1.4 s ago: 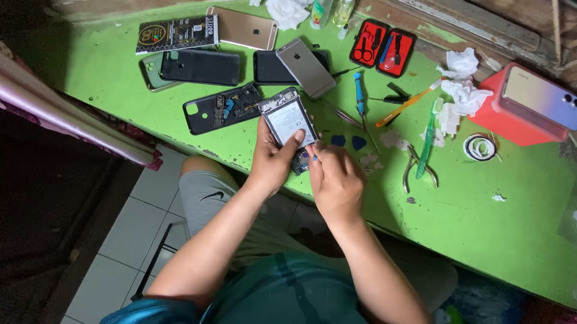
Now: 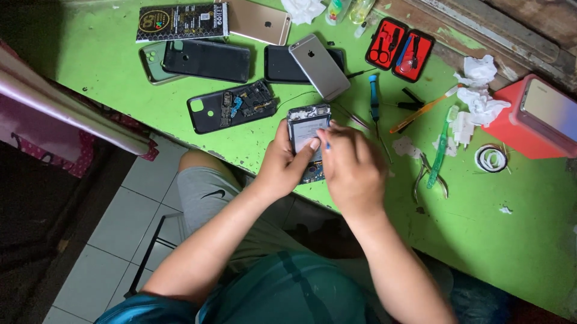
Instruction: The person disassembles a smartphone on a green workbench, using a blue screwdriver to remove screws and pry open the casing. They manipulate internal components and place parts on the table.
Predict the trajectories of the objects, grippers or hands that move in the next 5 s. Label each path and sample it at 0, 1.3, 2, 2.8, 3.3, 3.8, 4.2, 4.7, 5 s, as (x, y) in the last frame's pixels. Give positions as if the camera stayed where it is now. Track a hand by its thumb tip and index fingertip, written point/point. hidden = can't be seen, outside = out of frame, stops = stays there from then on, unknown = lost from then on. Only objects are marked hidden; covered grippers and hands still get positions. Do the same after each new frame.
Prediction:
blue plastic pry tool: (327, 145) (360, 129) (345, 126) (342, 98) (348, 111) (349, 109) (347, 111) (347, 102) (331, 95)
left hand: (313, 142)/(307, 122) (328, 146)/(323, 123) (319, 146)/(317, 125) (322, 147)/(318, 124) stops
right hand: (318, 130)/(328, 133) (359, 125)/(358, 124) (345, 123)/(340, 125) (340, 111)/(338, 111) (339, 118)/(337, 113) (343, 117)/(341, 112) (337, 119)/(336, 116) (335, 114)/(338, 113) (327, 100)/(332, 104)

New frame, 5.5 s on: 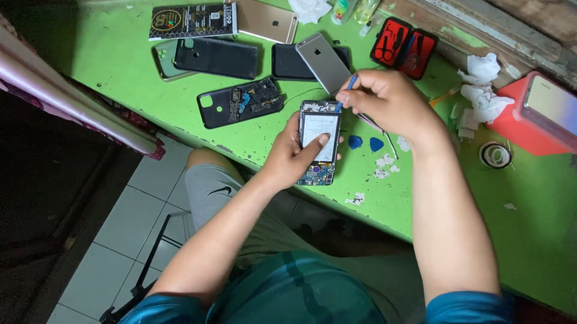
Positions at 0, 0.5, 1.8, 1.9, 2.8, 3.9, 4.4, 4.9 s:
blue plastic pry tool: (347, 92) (336, 88) (350, 101) (350, 102) (351, 104) (349, 145) (358, 137) (357, 136)
left hand: (333, 141)/(330, 116) (324, 136)/(320, 115) (333, 136)/(326, 113) (334, 138)/(325, 111) (328, 142)/(327, 115) (327, 139)/(323, 115) (325, 137)/(322, 114) (323, 134)/(321, 112)
right hand: (340, 97)/(343, 102) (332, 92)/(332, 97) (352, 97)/(347, 100) (353, 96)/(346, 102) (350, 96)/(341, 107) (343, 140)/(349, 146) (361, 131)/(354, 139) (361, 128)/(350, 135)

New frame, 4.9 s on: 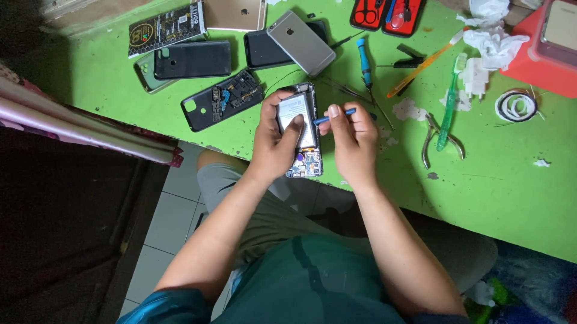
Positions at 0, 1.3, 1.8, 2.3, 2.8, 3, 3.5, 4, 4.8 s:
opened smartphone: (300, 131) (296, 127) (283, 127) (284, 130) (300, 139) (297, 139) (282, 130) stops
phone battery: (295, 121) (284, 117) (271, 124) (268, 129) (248, 146) (251, 141) (271, 115) (310, 134) (308, 147)
blue plastic pry tool: (334, 116) (320, 119) (354, 109) (345, 110) stops
small round purple fingerprint sensor: (299, 157) (294, 154) (293, 152) (299, 152) (315, 152) (310, 150) (304, 144) stops
left hand: (298, 120)/(292, 97) (277, 111)/(283, 96) (266, 124)/(279, 101) (258, 128)/(270, 102) (227, 138)/(240, 126) (226, 140)/(237, 116) (251, 124)/(250, 102) (287, 147)/(288, 124) (286, 150)/(294, 157)
right hand: (335, 107)/(327, 116) (324, 116)/(316, 116) (359, 109)/(353, 106) (328, 147)/(323, 141) (326, 146)/(320, 136) (319, 147)/(319, 135) (314, 145)/(323, 127) (319, 139)/(319, 132) (320, 145)/(321, 156)

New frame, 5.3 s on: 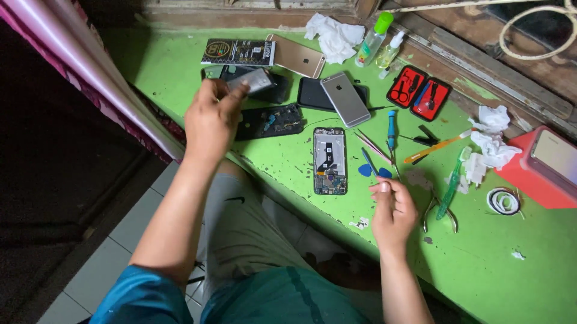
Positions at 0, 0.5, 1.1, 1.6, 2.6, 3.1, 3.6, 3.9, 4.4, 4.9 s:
opened smartphone: (330, 161) (330, 161) (337, 172) (340, 168) (338, 150) (337, 151) (341, 163) (343, 162) (341, 148) (346, 152)
phone battery: (250, 84) (245, 73) stops
blue plastic pry tool: (370, 162) (370, 162) (370, 162) (370, 162) (370, 162) (370, 158) (391, 161) (399, 164) (375, 143) (372, 142)
small round purple fingerprint sensor: (331, 177) (331, 177) (333, 177) (334, 163) (335, 133) (331, 133) (346, 155) (344, 149) (338, 134) (341, 135)
left hand: (237, 95)/(244, 85) (236, 95)/(240, 81) (315, 162)/(351, 160) (325, 168)/(334, 154) (309, 135)/(347, 138) (311, 134)/(344, 140) (321, 147)/(355, 152) (323, 144)/(355, 151) (322, 130)/(349, 136) (324, 135)/(342, 138)
right hand: (385, 185)/(378, 180) (373, 180)/(366, 182) (394, 184)/(384, 181) (394, 184)/(384, 182) (407, 183)/(385, 197) (379, 165)/(385, 164) (393, 170)/(402, 165) (410, 167)/(412, 162) (367, 141)/(369, 136) (372, 141)/(372, 138)

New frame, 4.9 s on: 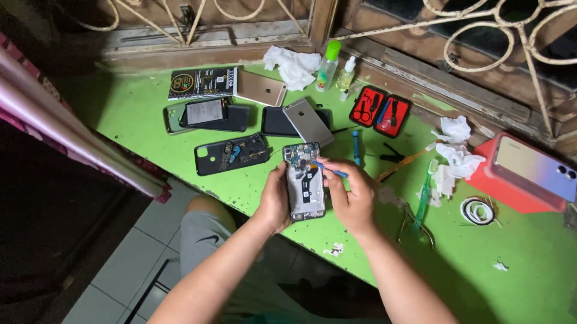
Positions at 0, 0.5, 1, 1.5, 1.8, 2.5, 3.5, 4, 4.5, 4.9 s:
blue plastic pry tool: (330, 169) (332, 171) (330, 171) (326, 172) (332, 165) (328, 165) (319, 165) hidden hidden hidden
small round purple fingerprint sensor: (303, 163) (305, 166) (302, 168) (303, 165) (308, 160) (304, 159) (310, 162) (312, 169) (303, 166) (247, 150)
left hand: (285, 165)/(306, 166) (292, 178)/(305, 172) (303, 182)/(305, 171) (301, 172)/(306, 167) (307, 170)/(310, 162) (303, 166)/(308, 161) (307, 168)/(312, 163) (313, 172)/(317, 168) (300, 165)/(305, 150) (305, 163)/(311, 156)
right hand: (326, 170)/(326, 167) (326, 172)/(325, 167) (322, 174)/(323, 167) (317, 172)/(316, 171) (327, 169)/(326, 166) (327, 170)/(324, 167) (319, 171)/(317, 159) (317, 171)/(314, 165) (310, 165)/(304, 161) (249, 144)/(251, 152)

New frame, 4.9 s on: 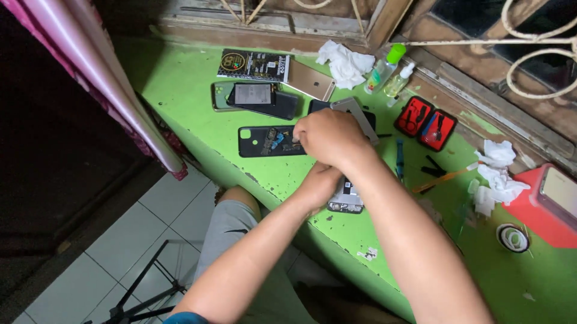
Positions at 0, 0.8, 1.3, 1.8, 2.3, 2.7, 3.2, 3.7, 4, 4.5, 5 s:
opened smartphone: (346, 191) (351, 185) (349, 184) (351, 183) (358, 183) (351, 184) (358, 185) (356, 183) (354, 182) (356, 182) (350, 179)
blue plastic pry tool: hidden (402, 177) (388, 179) (392, 176) (404, 173) (397, 178) (402, 176) (396, 184) (396, 185) (394, 178) (377, 199)
left hand: (355, 162)/(359, 156) (342, 185)/(354, 152) (336, 190)/(344, 150) (341, 189)/(351, 151) (357, 185)/(368, 150) (339, 181)/(349, 150) (357, 187)/(370, 154) (353, 183)/(366, 152) (351, 181)/(365, 150) (356, 176)/(364, 157) (360, 172)/(359, 156)
right hand: (303, 133)/(302, 141) (408, 180)/(396, 171) (386, 181)/(380, 175) (391, 179)/(385, 171) (404, 173)/(398, 166) (400, 178)/(392, 173) (402, 175)/(395, 171) (400, 179)/(391, 182) (397, 180)/(389, 182) (402, 179)/(393, 177) (375, 192)/(372, 196)

